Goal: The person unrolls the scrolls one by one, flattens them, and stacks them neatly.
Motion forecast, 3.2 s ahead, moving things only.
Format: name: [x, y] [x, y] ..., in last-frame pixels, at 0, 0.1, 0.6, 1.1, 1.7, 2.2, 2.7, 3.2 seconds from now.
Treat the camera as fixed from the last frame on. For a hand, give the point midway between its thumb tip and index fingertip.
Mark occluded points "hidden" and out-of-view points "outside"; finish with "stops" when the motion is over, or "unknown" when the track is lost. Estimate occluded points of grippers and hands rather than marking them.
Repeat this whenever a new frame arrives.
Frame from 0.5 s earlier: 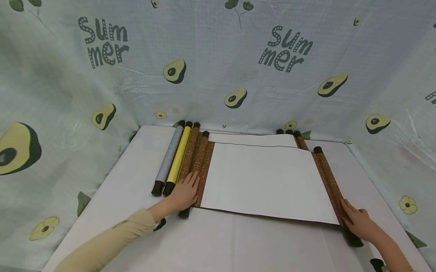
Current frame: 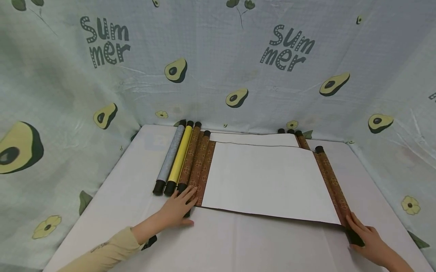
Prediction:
brown-edged scroll with white paper: [265, 181] [265, 181] [264, 179] [264, 172] [263, 163] stops
left hand: [193, 209] [192, 209] [192, 208] [193, 201] [195, 190] stops
right hand: [344, 227] [345, 228] [346, 223] [341, 215] [335, 204] [333, 200] [334, 197] [334, 196]

